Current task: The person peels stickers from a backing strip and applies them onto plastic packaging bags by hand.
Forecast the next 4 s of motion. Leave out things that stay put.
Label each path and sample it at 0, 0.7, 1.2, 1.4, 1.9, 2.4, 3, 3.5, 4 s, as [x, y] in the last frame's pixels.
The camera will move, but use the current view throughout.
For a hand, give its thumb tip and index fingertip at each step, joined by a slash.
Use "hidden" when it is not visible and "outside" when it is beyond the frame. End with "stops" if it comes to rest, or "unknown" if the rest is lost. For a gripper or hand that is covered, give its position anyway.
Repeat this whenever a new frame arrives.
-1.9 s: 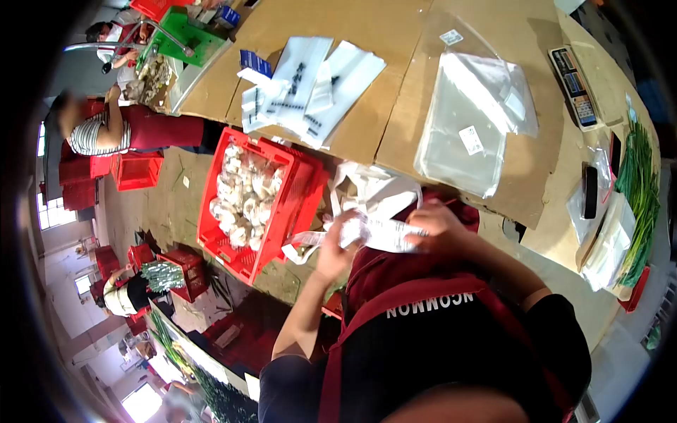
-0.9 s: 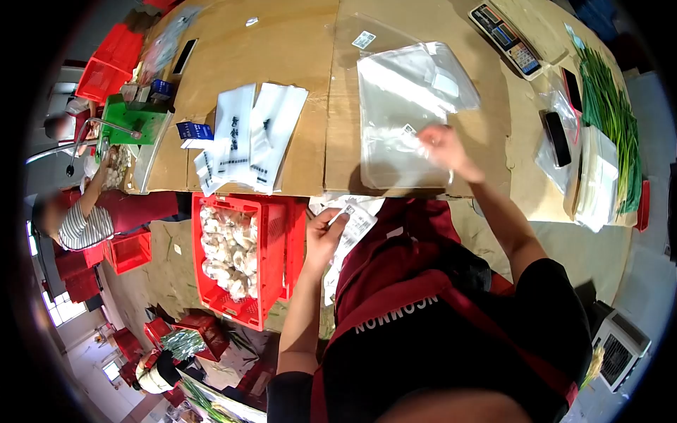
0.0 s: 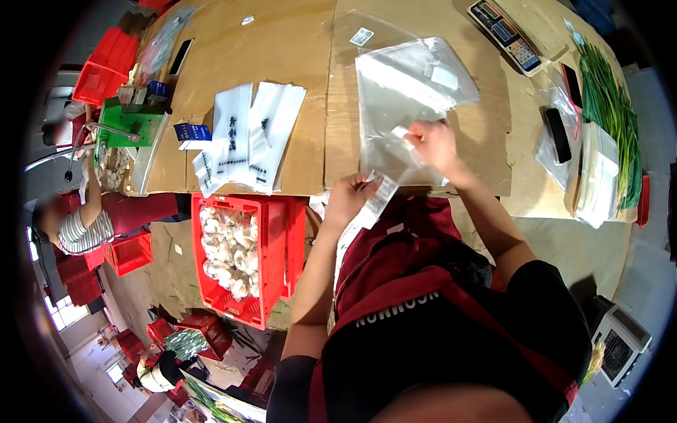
white sticker backing strip: [376, 198] [380, 202] [386, 196] [388, 199] [370, 204] [373, 207] [389, 199] [368, 211] [371, 210]
clear plastic bag: [400, 125] [403, 124] [423, 75] [423, 75] [423, 75] [423, 75] hidden hidden hidden
clear plastic bag: hidden hidden [404, 127] [404, 127] [404, 127] [404, 127] [423, 76] [428, 72] [419, 68]
white printed sticker: [401, 133] [410, 127] [435, 83] hidden hidden hidden hidden hidden hidden
white printed sticker: hidden hidden [390, 182] [385, 177] [405, 138] [405, 137] [443, 81] hidden hidden
white printed sticker: hidden hidden hidden hidden hidden hidden [384, 182] [403, 145] [403, 145]
left hand: [379, 184]/[375, 187] [379, 194]/[380, 193] [385, 187]/[386, 182] [390, 185]/[390, 181] [370, 193]/[371, 193] [372, 196]/[370, 198] [387, 187]/[387, 184] [366, 197]/[363, 202] [368, 197]/[365, 203]
right hand: [407, 140]/[411, 130] [414, 158]/[416, 151] [405, 165]/[406, 158] [390, 180]/[393, 180] [410, 163]/[415, 149] [407, 156]/[410, 152] [394, 187]/[397, 185] [422, 115]/[435, 90] [455, 78]/[458, 73]

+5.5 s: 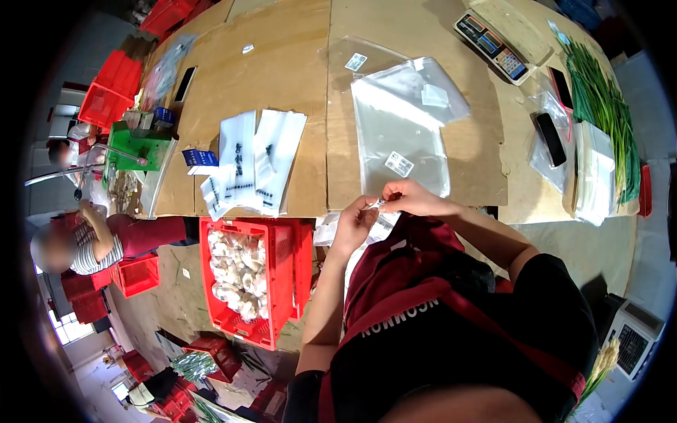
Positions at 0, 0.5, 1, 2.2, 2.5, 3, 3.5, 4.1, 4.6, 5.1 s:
clear plastic bag: hidden hidden hidden [401, 147] [401, 147] [401, 147] [401, 147] [401, 147] [401, 145] [415, 95]
white printed sticker: [376, 203] [373, 201] [429, 87] [427, 90] [427, 90] [427, 90] [427, 90] [427, 90] [427, 90] hidden
white printed sticker: hidden hidden [376, 209] [384, 213] [377, 215] [375, 202] [373, 198] [403, 147] [401, 147] [428, 106]
left hand: [375, 213]/[377, 204] [372, 207]/[370, 206] [370, 216]/[367, 218] [389, 220]/[387, 216] [384, 217]/[380, 215] [373, 210]/[374, 202] [376, 204]/[373, 203] [371, 217]/[372, 213] [370, 216]/[367, 222] [387, 208]/[387, 204]
right hand: [384, 210]/[385, 205] [380, 208]/[382, 206] [431, 91]/[446, 83] [394, 213]/[394, 213] [384, 215]/[385, 215] [385, 203]/[386, 198] [383, 202]/[385, 200] [411, 172]/[416, 163] [405, 167]/[411, 164] [393, 205]/[395, 203]

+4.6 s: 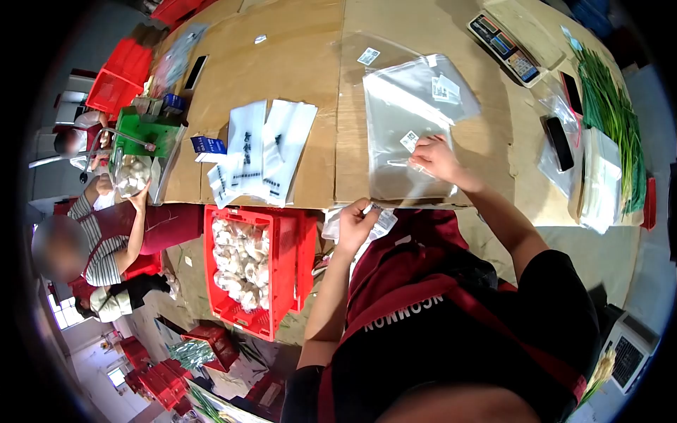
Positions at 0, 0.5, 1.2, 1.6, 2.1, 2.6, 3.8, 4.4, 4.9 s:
white sticker backing strip: [381, 221] [397, 214] [381, 219] [383, 221] [380, 225] [382, 225] [392, 217] [390, 202] [385, 215]
clear plastic bag: [410, 140] [426, 91] [426, 91] [426, 91] [426, 91] [426, 91] hidden hidden hidden
clear plastic bag: hidden [410, 144] [410, 144] [410, 144] [410, 144] [410, 147] [425, 93] stops
white printed sticker: [410, 142] [440, 102] [440, 102] [440, 102] [440, 102] [440, 102] hidden hidden hidden
white printed sticker: hidden [391, 197] [410, 154] [407, 153] [405, 154] hidden [448, 101] hidden hidden
white printed sticker: hidden hidden hidden hidden hidden hidden hidden [399, 173] [413, 148]
left hand: [377, 210]/[373, 216] [395, 202]/[394, 198] [377, 210]/[378, 210] [379, 213]/[378, 217] [375, 217]/[372, 221] [376, 219]/[370, 225] [389, 205]/[388, 203] [386, 196]/[381, 201] [383, 210]/[383, 210]
right hand: [414, 162]/[419, 160] [401, 199]/[402, 198] [416, 176]/[418, 164] [409, 178]/[412, 169] [407, 178]/[409, 169] [411, 176]/[409, 167] [403, 199]/[400, 189] [401, 176]/[406, 172] [418, 169]/[423, 166]

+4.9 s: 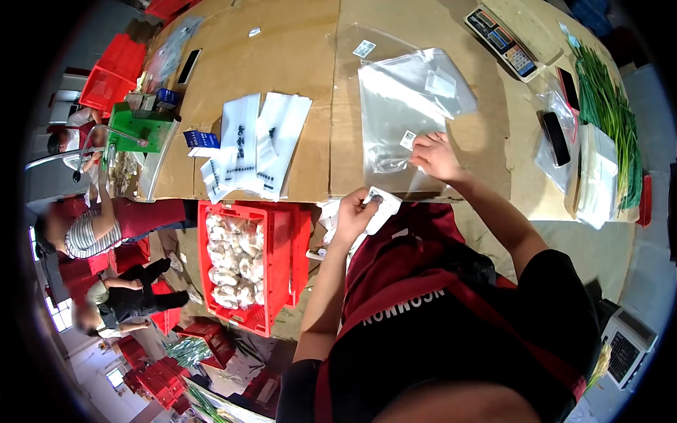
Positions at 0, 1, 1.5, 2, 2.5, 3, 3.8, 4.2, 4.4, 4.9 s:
white sticker backing strip: [381, 208] [372, 201] [374, 208] [381, 205] [385, 208] [368, 208] [372, 214] [373, 216] [389, 213] [365, 210]
clear plastic bag: [403, 132] [420, 86] [420, 86] hidden hidden hidden hidden hidden hidden hidden
clear plastic bag: hidden [402, 135] [402, 135] [411, 125] [422, 83] [422, 83] [422, 83] hidden hidden hidden
clear plastic bag: hidden hidden hidden hidden [403, 136] [403, 136] [403, 134] [422, 89] [414, 85] [414, 85]
white printed sticker: [409, 141] [441, 86] hidden hidden hidden hidden hidden hidden hidden hidden
white printed sticker: hidden [394, 154] [405, 145] [442, 139] [442, 88] hidden hidden hidden hidden hidden
white printed sticker: hidden hidden hidden [384, 192] [380, 190] [415, 138] [411, 138] hidden hidden hidden
white printed sticker: hidden hidden hidden hidden hidden hidden hidden hidden [378, 199] [404, 141]
left hand: [379, 204]/[379, 204] [369, 189]/[366, 195] [370, 204]/[366, 207] [377, 200]/[373, 204] [383, 194]/[382, 194] [365, 203]/[365, 207] [368, 212]/[368, 212] [371, 213]/[373, 210] [385, 207]/[388, 194] [364, 200]/[364, 203]
right hand: [415, 161]/[420, 159] [397, 152]/[400, 149] [413, 169]/[414, 161] [428, 140]/[429, 134] [392, 195]/[392, 193] [421, 138]/[430, 118] [413, 163]/[415, 159] [451, 118]/[451, 114] [393, 202]/[397, 202] [414, 138]/[421, 124]

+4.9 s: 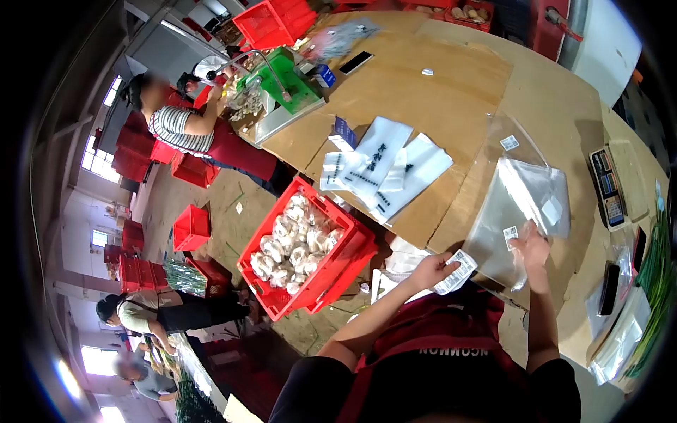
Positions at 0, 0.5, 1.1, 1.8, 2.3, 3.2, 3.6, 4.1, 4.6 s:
white sticker backing strip: [456, 273] [457, 282] [469, 298] [461, 278] stops
clear plastic bag: [502, 235] [504, 233] [540, 198] [540, 198] [540, 198] [540, 198] [540, 198] [540, 198] hidden
clear plastic bag: hidden hidden [499, 237] [502, 236] [504, 234] [507, 234] [503, 234] [503, 232] [538, 198]
white printed sticker: [511, 237] [512, 238] [549, 211] hidden hidden hidden hidden hidden hidden
white printed sticker: hidden hidden [474, 284] [515, 233] hidden hidden hidden hidden hidden
left hand: [460, 264]/[457, 267] [462, 277]/[459, 277] [473, 289]/[478, 284] [470, 273]/[469, 270] [459, 276]/[454, 277] [459, 278]/[459, 276] [460, 279]/[459, 280] [458, 280]/[456, 280] [463, 276]/[459, 276]
right hand: [515, 238]/[525, 229] [522, 244]/[521, 244] [475, 288]/[475, 286] [515, 237]/[525, 233] [528, 247]/[525, 245] [520, 266]/[518, 249] [521, 262]/[521, 245] [531, 254]/[532, 242] [577, 222]/[573, 226]

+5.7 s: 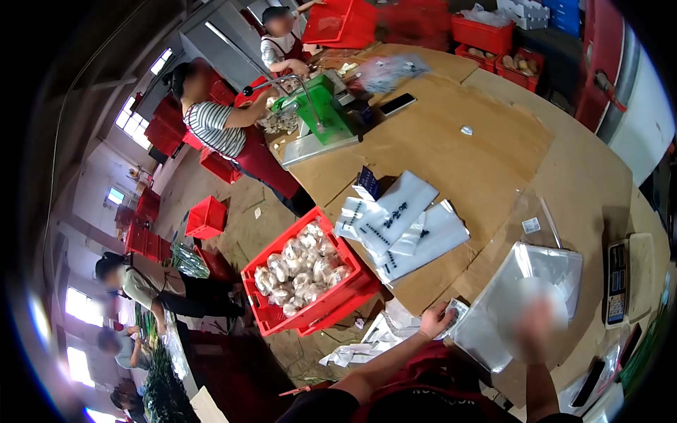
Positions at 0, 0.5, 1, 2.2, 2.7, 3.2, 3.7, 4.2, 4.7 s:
white sticker backing strip: [453, 317] [452, 317] [427, 350] [391, 401] [411, 383] [461, 383] [452, 388] [474, 397] [493, 392]
left hand: [454, 311]/[448, 313] [454, 310]/[446, 314] [423, 347]/[416, 345] [399, 394]/[390, 390] [409, 379]/[409, 382] [462, 376]/[461, 378] [451, 384]/[451, 379] [474, 394]/[468, 392] [495, 384]/[499, 376]
right hand: [526, 315]/[534, 300] [527, 319]/[535, 304] [531, 326]/[538, 316] [532, 325]/[538, 318] outside outside outside/[535, 422] [506, 410]/[511, 404] [504, 383]/[508, 377]

